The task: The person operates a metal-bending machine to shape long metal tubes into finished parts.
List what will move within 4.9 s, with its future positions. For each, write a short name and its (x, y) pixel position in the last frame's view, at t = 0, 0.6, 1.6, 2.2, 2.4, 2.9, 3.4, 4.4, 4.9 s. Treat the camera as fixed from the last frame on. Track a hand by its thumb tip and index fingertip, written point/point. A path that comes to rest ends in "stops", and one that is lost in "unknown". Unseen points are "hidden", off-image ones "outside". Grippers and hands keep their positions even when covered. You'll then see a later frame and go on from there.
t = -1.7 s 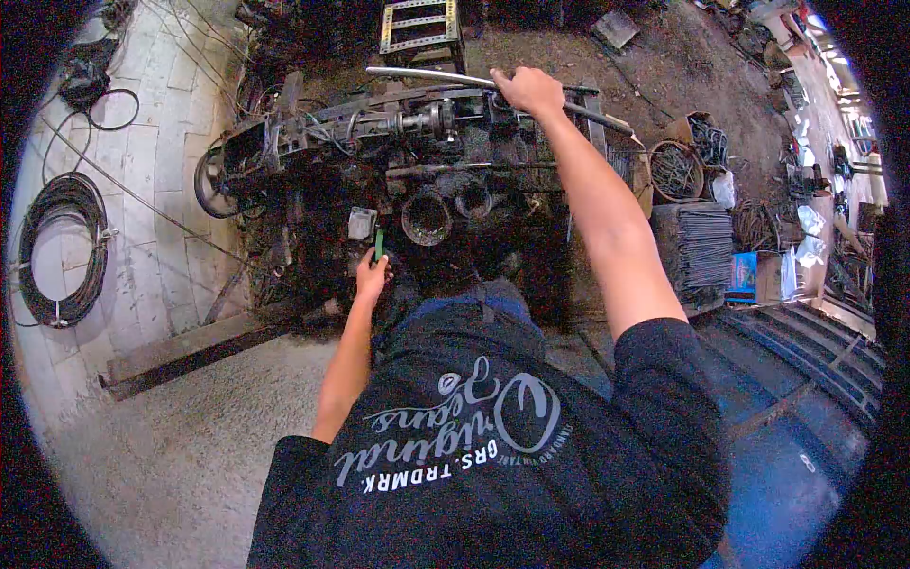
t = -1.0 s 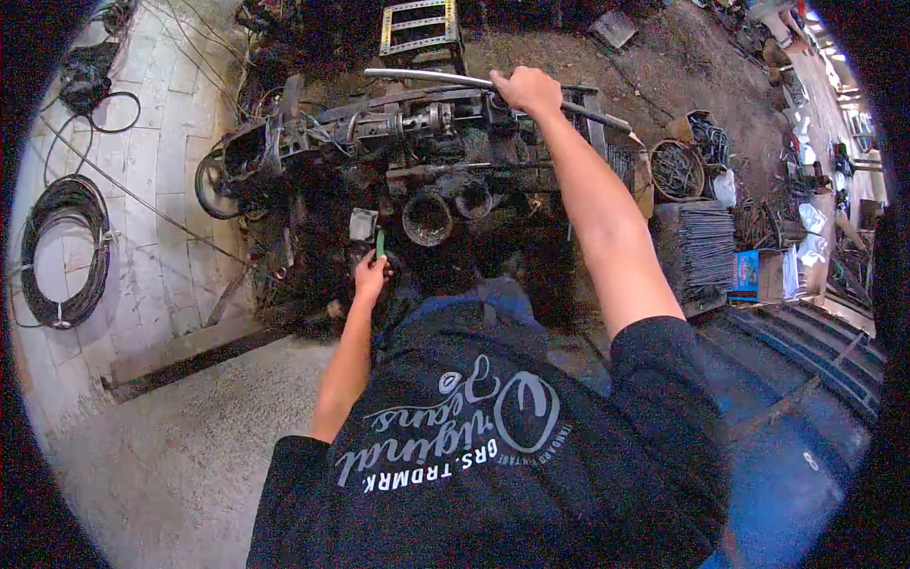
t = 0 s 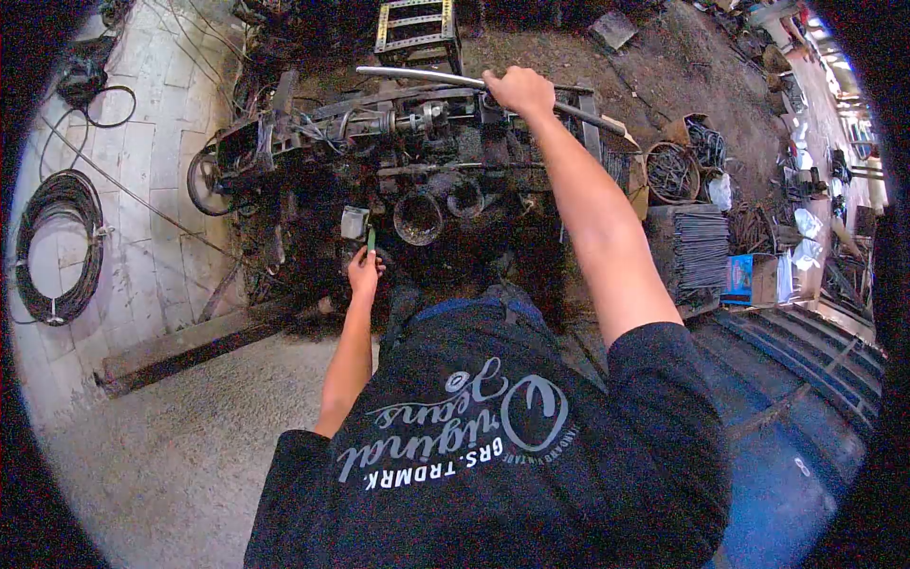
thin metal rod: hidden hidden hidden hidden hidden hidden (549, 188) (573, 195) (506, 268)
left hand: (371, 250)/(367, 246) (371, 250)/(370, 249) (373, 253)/(376, 253) (374, 253)/(377, 255) (377, 256)/(380, 257) (388, 256)/(383, 259) (385, 261)/(371, 263) (364, 275)/(360, 270) (308, 259)/(310, 257)
right hand: (486, 75)/(512, 84) (486, 75)/(512, 85) (485, 75)/(511, 84) (484, 75)/(509, 85) (486, 75)/(512, 85) (482, 75)/(510, 86) (484, 70)/(512, 80) (572, 204)/(575, 206) (500, 280)/(504, 275)

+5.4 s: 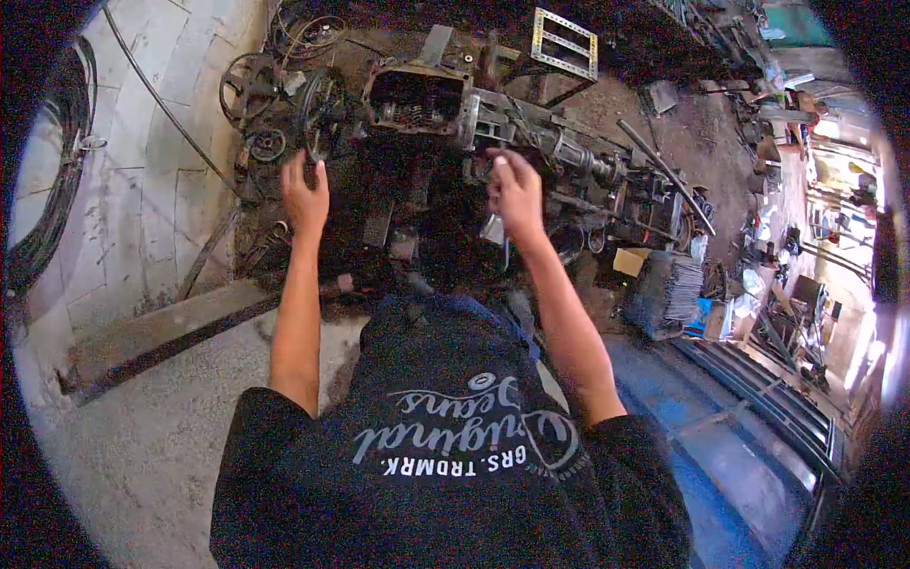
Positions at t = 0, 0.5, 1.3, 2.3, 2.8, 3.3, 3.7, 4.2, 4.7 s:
thin metal rod: (502, 168) (432, 191) (464, 137) (487, 101) (487, 101) (486, 103) (492, 102) (531, 179) (641, 284)
left hand: (321, 163)/(303, 152) (317, 80)/(308, 96) (304, 89)/(306, 110) (318, 81)/(310, 92) (299, 133)/(298, 132) (311, 85)/(313, 104) (284, 114)/(271, 107) (337, 83)/(310, 67) (479, 229)/(465, 243)
right hand: (500, 158)/(489, 159) (429, 166)/(420, 172) (475, 160)/(480, 162) (504, 104)/(518, 97) (501, 104)/(517, 96) (513, 105)/(519, 99) (510, 106)/(521, 101) (540, 191)/(548, 193) (641, 307)/(633, 313)

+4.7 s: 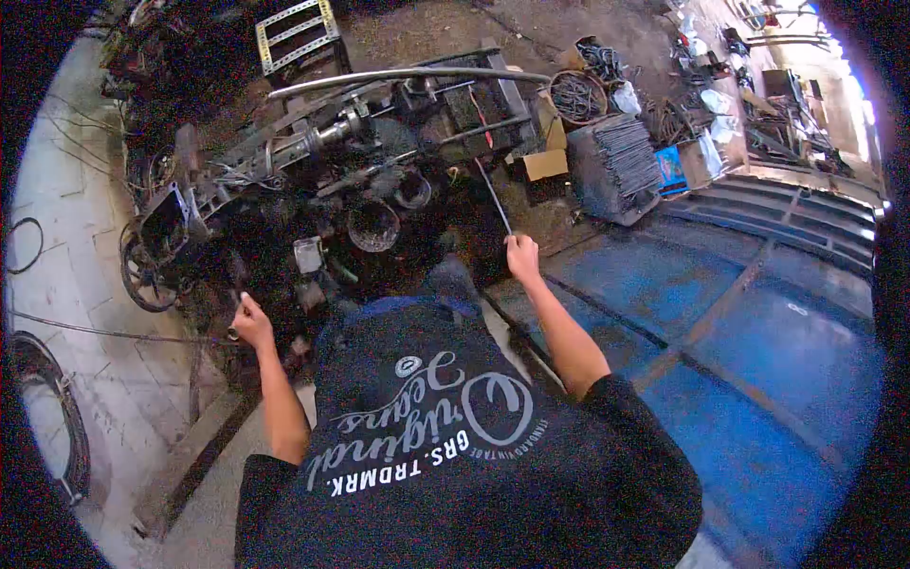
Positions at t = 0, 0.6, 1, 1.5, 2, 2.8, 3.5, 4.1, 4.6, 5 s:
thin metal rod: (498, 203) (491, 140) (493, 142) (493, 171) stops
left hand: (246, 294)/(255, 307) (333, 334)/(324, 338) (352, 313)/(348, 317) (346, 270)/(353, 275) (342, 264)/(339, 275) (347, 274)/(331, 267) stops
right hand: (510, 233)/(509, 244) (490, 144)/(493, 141) (487, 144)/(494, 148) (412, 54)/(423, 47) (416, 55)/(427, 63) stops

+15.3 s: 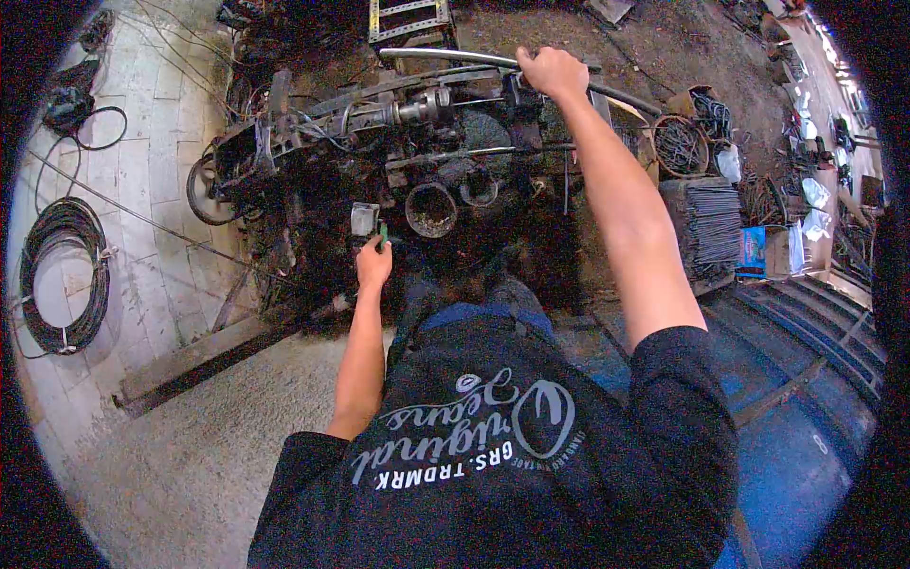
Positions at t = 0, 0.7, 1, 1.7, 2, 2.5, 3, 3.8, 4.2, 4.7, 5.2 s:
long metal tube handle: (526, 65) (528, 66) (529, 65) (530, 66) (530, 67) (532, 65) (532, 65) (535, 66) (534, 66) (539, 65) (545, 63)
left hand: (387, 242)/(378, 236) (388, 242)/(379, 235) (387, 242)/(379, 237) (387, 243)/(379, 235) (387, 243)/(377, 235) (389, 243)/(380, 235) (388, 242)/(379, 235) (389, 244)/(380, 235) (389, 244)/(379, 235) (390, 242)/(379, 235) (400, 258)/(397, 267)
right hand: (522, 50)/(543, 64) (523, 51)/(545, 64) (523, 51)/(546, 65) (526, 51)/(549, 66) (527, 51)/(548, 65) (530, 51)/(551, 66) (529, 51)/(550, 65) (532, 51)/(553, 67) (532, 51)/(554, 65) (537, 50)/(559, 64) (548, 51)/(571, 69)

